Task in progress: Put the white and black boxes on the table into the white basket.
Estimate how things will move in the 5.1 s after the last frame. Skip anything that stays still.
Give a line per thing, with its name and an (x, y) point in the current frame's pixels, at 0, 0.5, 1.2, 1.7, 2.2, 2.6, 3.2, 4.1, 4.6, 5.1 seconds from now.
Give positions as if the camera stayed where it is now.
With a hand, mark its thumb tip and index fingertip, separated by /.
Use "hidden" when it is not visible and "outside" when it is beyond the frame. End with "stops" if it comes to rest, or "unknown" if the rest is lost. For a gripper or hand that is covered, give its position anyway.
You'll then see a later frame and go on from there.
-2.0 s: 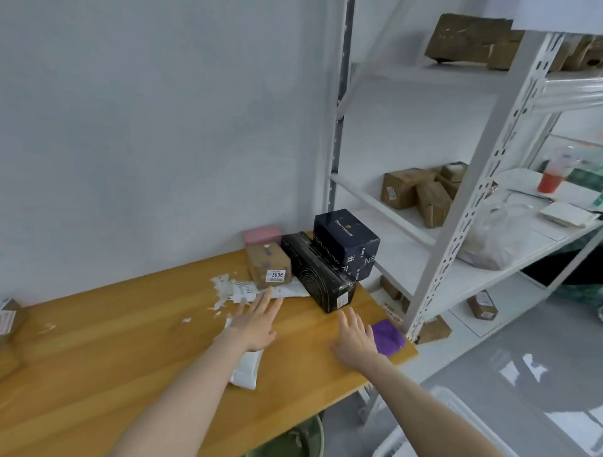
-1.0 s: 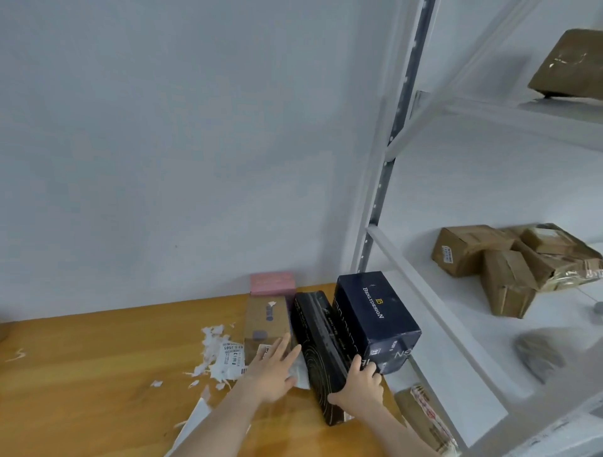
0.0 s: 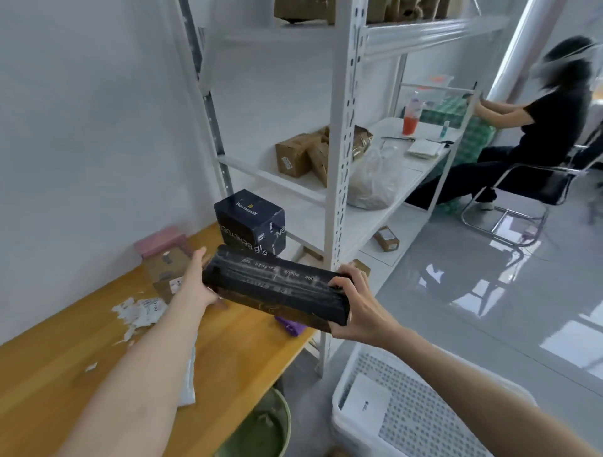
long black box: (275, 288) (433, 299) (488, 387) (464, 413) (437, 449) outside outside stops
left hand: (211, 249)/(220, 257) (361, 270)/(355, 272) (427, 371)/(427, 358) (425, 384)/(409, 377) (402, 434)/(396, 416) (393, 443)/(393, 429) (429, 397)/(427, 377) (352, 295)/(332, 264) (215, 281)/(200, 257) (232, 229)/(223, 215)
right hand: (323, 323)/(326, 281) (501, 289)/(511, 262) (559, 411)/(553, 402) (514, 436)/(513, 446) outside outside (469, 419)/(477, 403) (415, 294)/(411, 261) (267, 271)/(266, 242) (262, 223)/(267, 207)

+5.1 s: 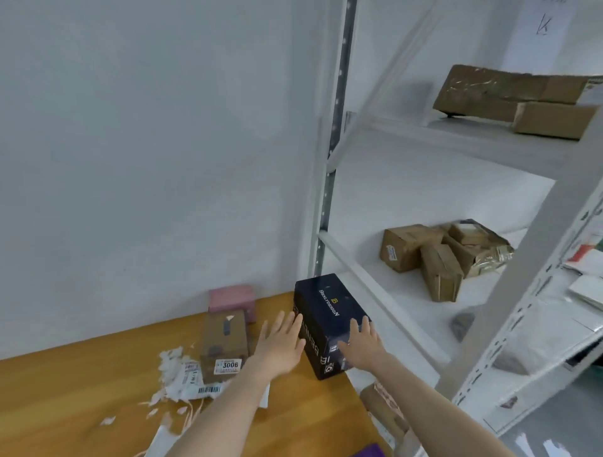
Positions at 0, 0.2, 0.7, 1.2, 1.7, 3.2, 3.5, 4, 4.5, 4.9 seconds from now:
navy box with white lettering: (329, 323) (329, 326) (324, 332) (304, 338) (264, 408) outside outside outside outside outside
left hand: (302, 334)/(299, 309) (315, 320)/(309, 304) (322, 334)/(317, 325) (296, 361)/(298, 329) outside/(272, 421) outside outside outside outside outside
right hand: (340, 336)/(352, 313) (337, 321)/(350, 303) (332, 310)/(344, 314) (299, 331)/(332, 342) (257, 429)/(297, 448) outside outside outside outside outside

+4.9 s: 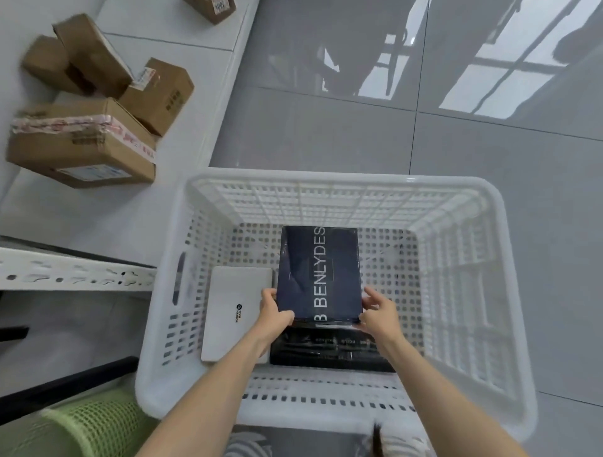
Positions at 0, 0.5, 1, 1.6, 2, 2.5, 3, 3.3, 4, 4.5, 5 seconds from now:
navy box with white lettering: (319, 276) (310, 288) stops
left hand: (288, 320)/(281, 297) (287, 323)/(272, 315) (291, 307)/(271, 275) unknown
right hand: (359, 318)/(363, 289) (327, 330)/(334, 312) (325, 322)/(342, 289) unknown

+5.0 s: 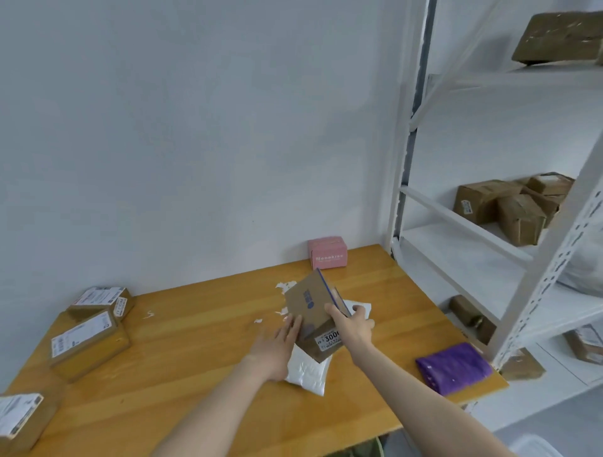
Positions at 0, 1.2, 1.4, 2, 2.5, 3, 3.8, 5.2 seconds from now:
brown cardboard box with blue logo: (318, 315) (522, 391) (448, 366) outside outside outside outside outside
left hand: (275, 357)/(295, 314) (487, 372)/(478, 378) (414, 354)/(405, 365) outside unknown
right hand: (327, 304)/(351, 307) (597, 407)/(580, 403) (507, 371)/(489, 369) outside outside outside outside outside

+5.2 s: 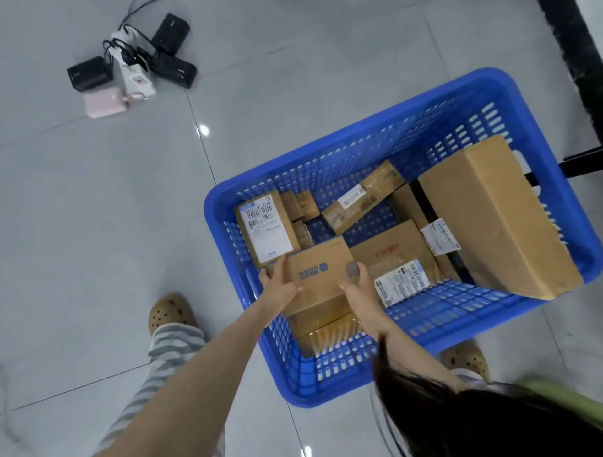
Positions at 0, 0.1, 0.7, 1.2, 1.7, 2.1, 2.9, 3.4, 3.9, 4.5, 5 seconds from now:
brown cardboard box with blue logo: (316, 273) (318, 271) (312, 279) (314, 281) (317, 304) (311, 312) (311, 313) (315, 306) (315, 306) (315, 306) hidden
left hand: (301, 282)/(284, 255) (297, 286)/(282, 253) (293, 312)/(277, 269) (299, 295)/(292, 258) (310, 305)/(298, 285) (308, 312)/(303, 294) (317, 310)/(301, 291) (308, 281)/(315, 256) (345, 234)/(371, 145) unknown
right hand: (342, 277)/(356, 260) (346, 275)/(357, 256) (339, 298)/(353, 271) (325, 293)/(338, 252) (325, 293)/(332, 256) (311, 310)/(305, 277) (323, 310)/(308, 271) (361, 293)/(366, 248) (467, 283)/(551, 214) unknown

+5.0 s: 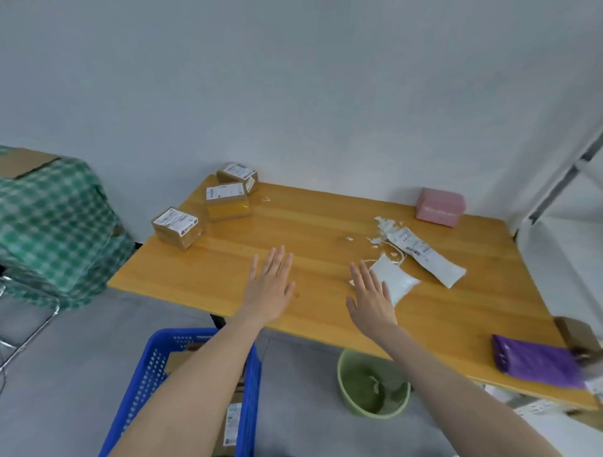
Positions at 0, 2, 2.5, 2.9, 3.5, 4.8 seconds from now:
white square padded pouch: (394, 280) (354, 277) (360, 289) (345, 282) (353, 283) outside
long white mailer with printed label: (426, 255) (425, 269) (430, 303) (441, 289) (451, 300) outside
left hand: (294, 276)/(289, 247) (375, 259)/(367, 252) (373, 275)/(371, 270) (355, 271)/(350, 263) (359, 275)/(356, 270) outside
right hand: (350, 291)/(354, 259) (438, 288)/(439, 279) (427, 324)/(457, 317) (456, 313)/(462, 289) (457, 320)/(474, 315) outside

